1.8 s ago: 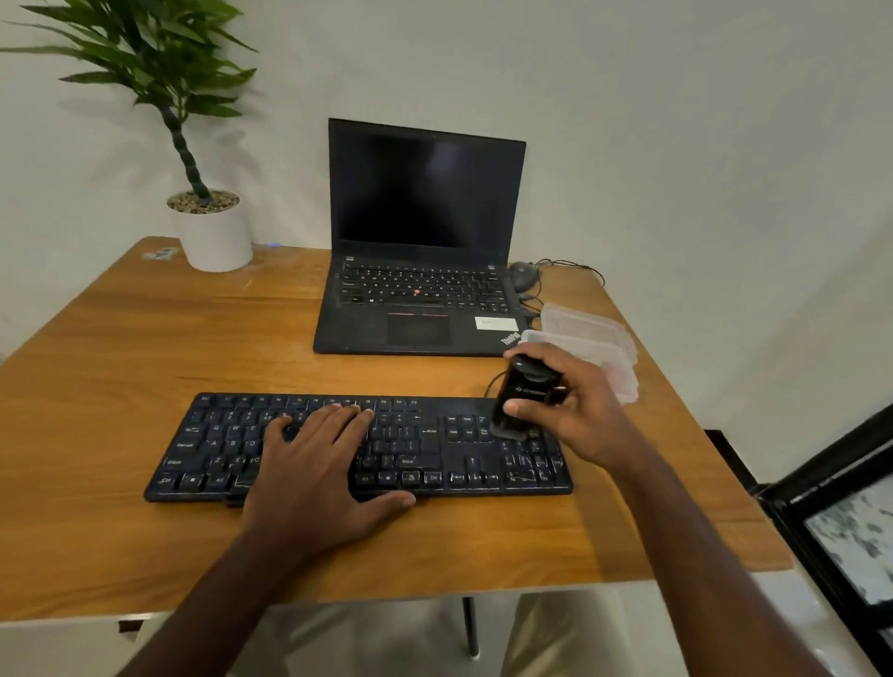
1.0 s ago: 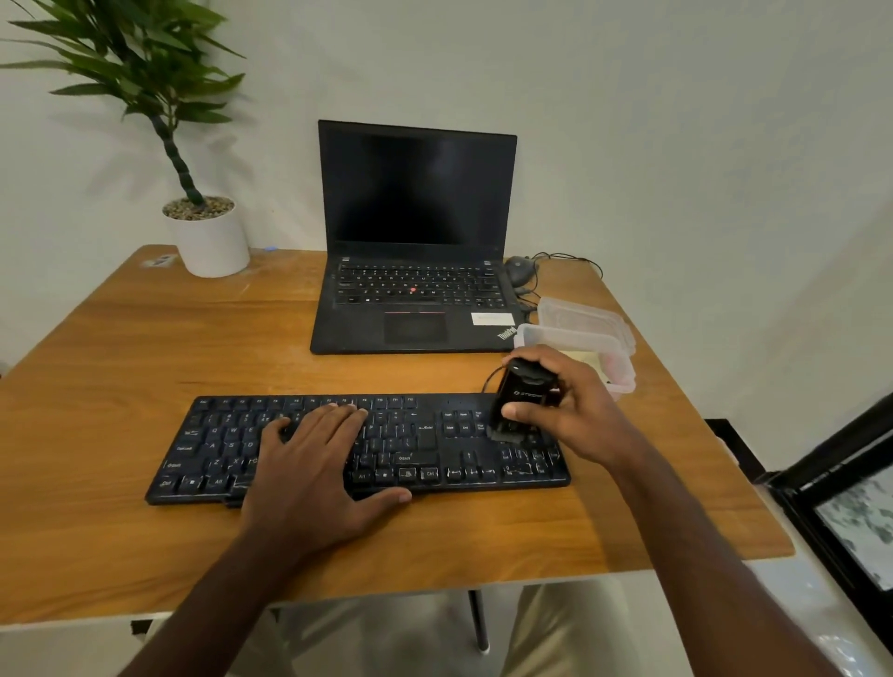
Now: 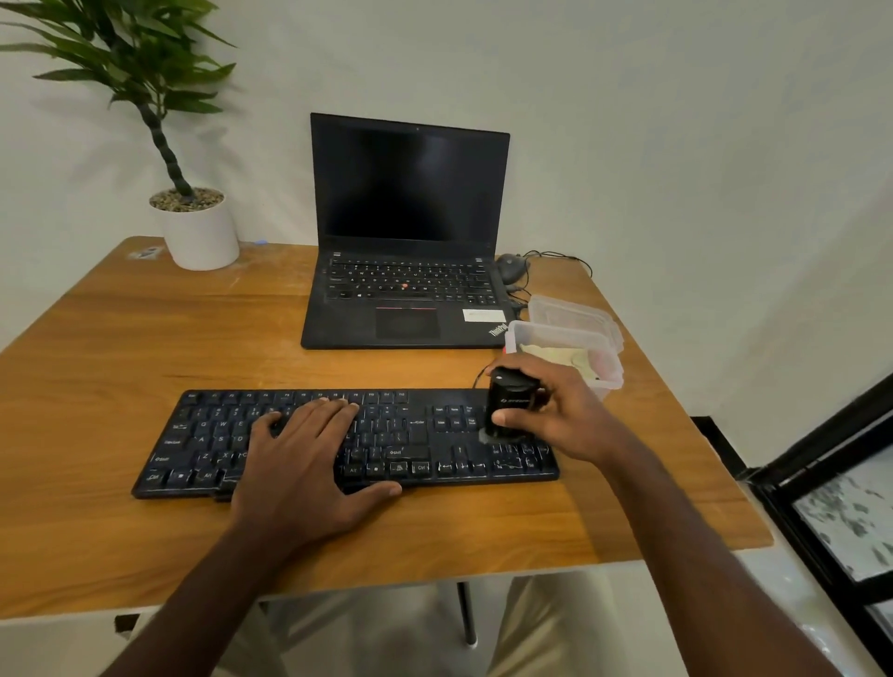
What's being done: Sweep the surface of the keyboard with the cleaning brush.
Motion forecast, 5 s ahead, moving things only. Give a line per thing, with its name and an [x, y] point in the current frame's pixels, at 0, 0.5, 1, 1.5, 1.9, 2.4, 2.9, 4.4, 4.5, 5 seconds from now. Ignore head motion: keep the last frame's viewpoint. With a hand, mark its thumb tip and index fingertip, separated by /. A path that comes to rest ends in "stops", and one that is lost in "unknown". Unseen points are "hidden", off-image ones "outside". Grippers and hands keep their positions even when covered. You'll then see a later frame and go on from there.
black cleaning brush: [511, 402] [544, 400] [563, 383] [570, 402] [470, 399] [322, 400] [166, 440] [210, 438] [235, 441] [281, 433]
left hand: [398, 482]/[347, 415] [399, 481]/[347, 415] [401, 480]/[349, 413] [401, 481]/[351, 413] [433, 487]/[377, 399] [189, 523]/[185, 404] [204, 530]/[202, 441] [210, 520]/[196, 417] stops
right hand: [496, 416]/[490, 374] [531, 414]/[525, 373] [543, 391]/[552, 351] [548, 411]/[554, 371] [450, 407]/[459, 361] [304, 411]/[309, 354] [136, 455]/[137, 388] [191, 461]/[171, 401] [214, 461]/[187, 411] [261, 450]/[237, 403]

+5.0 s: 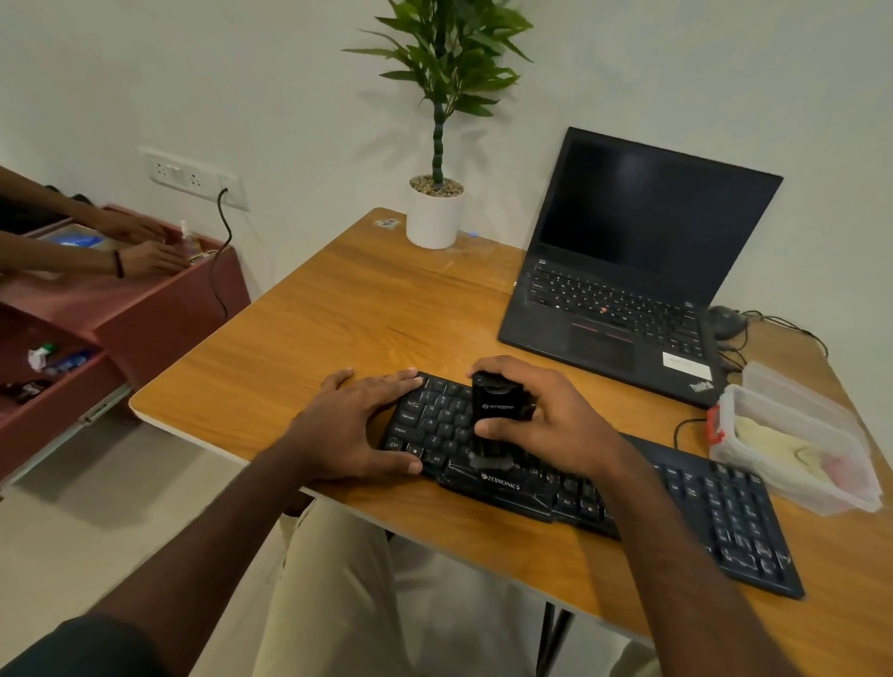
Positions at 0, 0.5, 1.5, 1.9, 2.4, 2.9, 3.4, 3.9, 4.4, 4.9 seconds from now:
black cleaning brush: [497, 413] [511, 415] [510, 411] [552, 405] [567, 422] [587, 430] [619, 445] [652, 456] [629, 459] [645, 453]
left hand: [419, 465]/[421, 374] [419, 462]/[420, 372] [419, 463]/[419, 372] [420, 463]/[419, 371] [423, 465]/[421, 372] [429, 472]/[427, 371] stops
right hand: [476, 422]/[470, 374] [492, 424]/[495, 374] [488, 417]/[497, 370] [526, 415]/[534, 363] [542, 433]/[544, 383] [562, 440]/[567, 388] [594, 455]/[597, 401] [627, 467]/[634, 411] [603, 472]/[606, 418] [616, 461]/[623, 410]

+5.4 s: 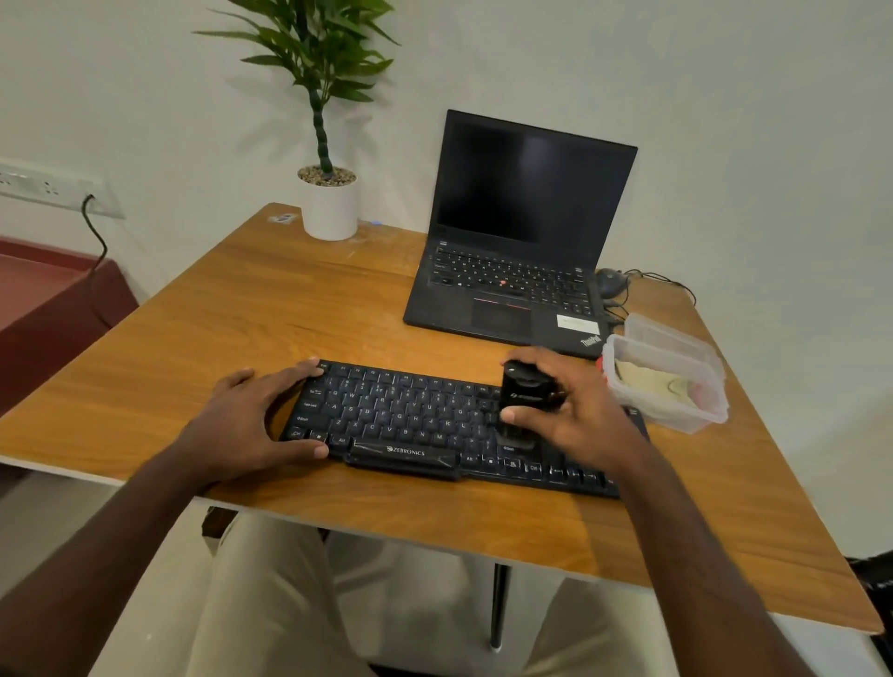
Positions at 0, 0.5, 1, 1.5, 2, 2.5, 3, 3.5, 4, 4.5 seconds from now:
black cleaning brush: [526, 401] [528, 396] [574, 397] [616, 419] [627, 422] [690, 439] [643, 428] [616, 419] [489, 376] [340, 367]
left hand: [327, 454]/[326, 363] [440, 460]/[421, 368] [461, 452]/[432, 380] [461, 449]/[431, 380] [459, 448]/[430, 383] [459, 449]/[430, 383] [458, 448]/[429, 384] [459, 449]/[429, 384] [339, 420]/[316, 355] [318, 450]/[330, 373]
right hand: [507, 415]/[501, 365] [508, 408]/[513, 353] [554, 409]/[561, 362] [598, 434]/[601, 388] [609, 433]/[611, 386] [672, 447]/[683, 403] [627, 440]/[634, 396] [595, 427]/[605, 384] [470, 385]/[489, 338] [320, 379]/[332, 327]

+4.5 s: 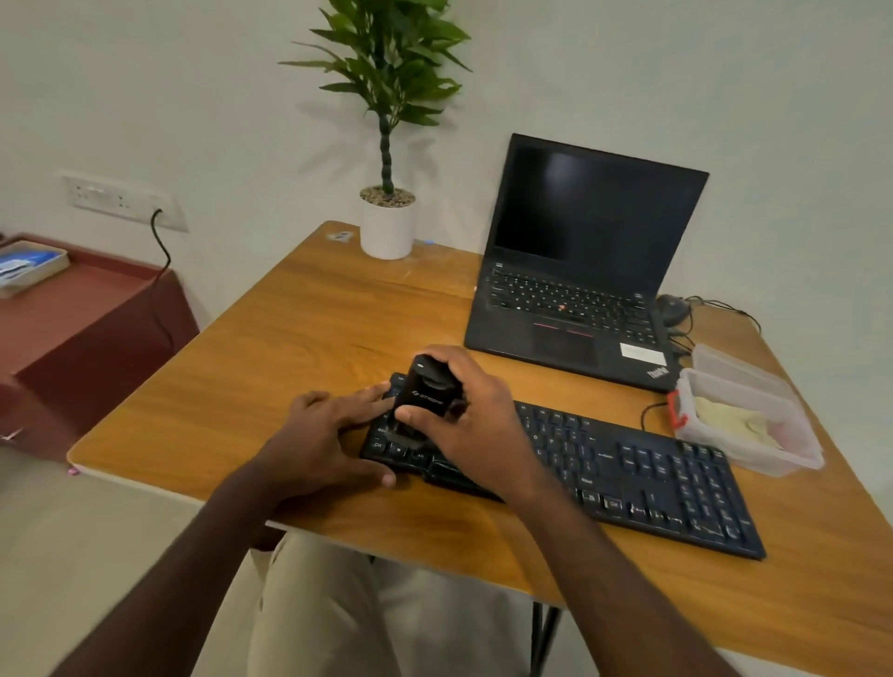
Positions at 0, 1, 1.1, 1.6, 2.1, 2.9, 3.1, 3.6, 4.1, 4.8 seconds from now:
black cleaning brush: [423, 398] [389, 421] [418, 407] [493, 420] [510, 450] [460, 430] [530, 454] [559, 457] [616, 450] [634, 468]
left hand: [394, 482]/[401, 399] [394, 469]/[395, 419] [391, 469]/[393, 393] [395, 467]/[394, 388] [400, 461]/[396, 387] [401, 463]/[397, 389] [400, 465]/[395, 389] [403, 470]/[400, 398] [402, 469]/[402, 401] [506, 499]/[473, 410]
right hand: [402, 410]/[416, 357] [371, 434]/[364, 385] [396, 417]/[392, 368] [471, 433]/[465, 384] [486, 462]/[479, 409] [438, 441]/[441, 391] [508, 466]/[502, 415] [536, 471]/[535, 413] [593, 464]/[603, 408] [606, 484]/[610, 430]

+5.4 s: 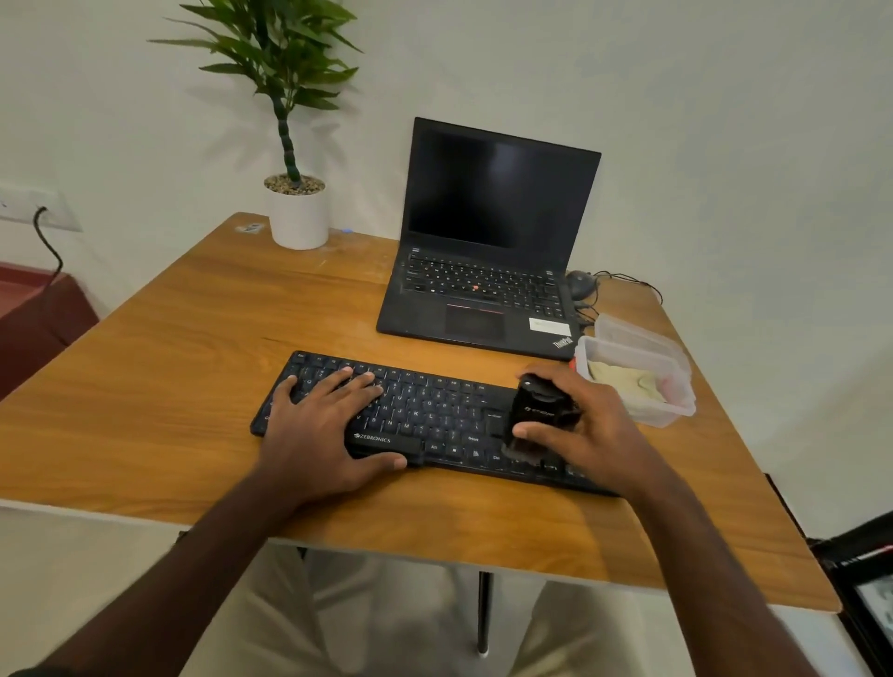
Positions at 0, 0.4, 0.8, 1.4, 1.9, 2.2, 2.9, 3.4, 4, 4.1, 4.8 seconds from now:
black cleaning brush: [537, 413] [458, 401] [572, 427] [549, 429] [658, 448] [657, 448] [596, 437] [665, 462] [637, 512] [634, 510] [644, 522]
right hand: [519, 427]/[519, 376] [437, 412]/[444, 366] [551, 441]/[548, 388] [526, 444]/[529, 392] [640, 463]/[658, 416] [641, 458]/[660, 409] [580, 448]/[590, 398] [643, 474]/[679, 440] [623, 529]/[644, 510] [619, 530]/[639, 509] [623, 534]/[651, 512]

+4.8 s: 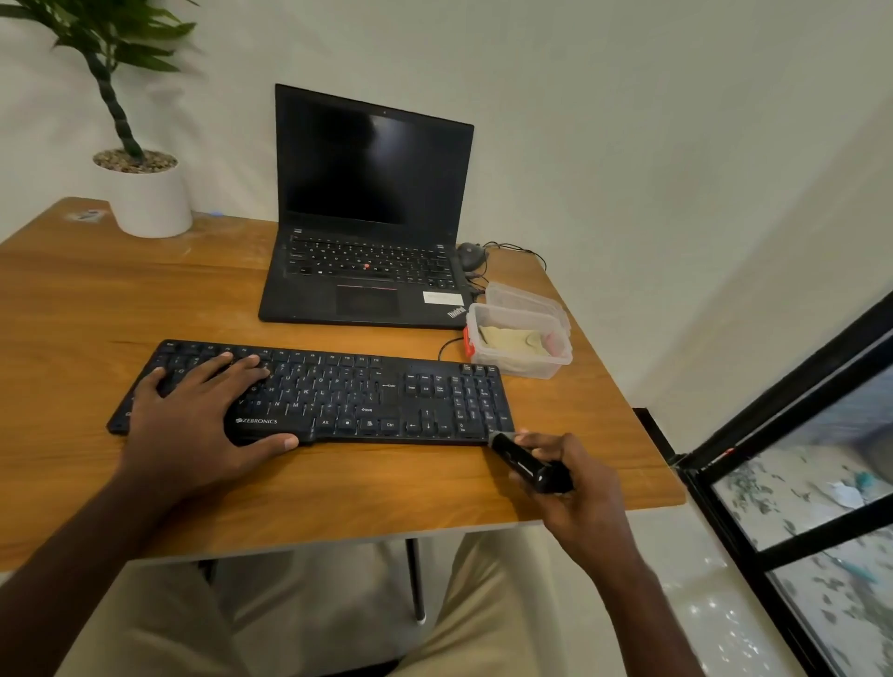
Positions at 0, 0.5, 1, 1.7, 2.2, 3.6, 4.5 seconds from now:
black cleaning brush: [529, 462] [441, 460] [502, 445] [355, 465] [313, 421] [250, 374] [486, 406]
left hand: [294, 434]/[263, 367] [295, 432]/[265, 368] [293, 433]/[261, 367] [282, 415]/[264, 365] [196, 378]/[184, 339] [189, 421]/[164, 348] [215, 419]/[183, 355]
right hand: [514, 476]/[532, 452] [444, 485]/[433, 437] [486, 462]/[519, 438] [362, 492]/[347, 451] [300, 438]/[315, 403] [230, 397]/[240, 355] [466, 424]/[471, 394]

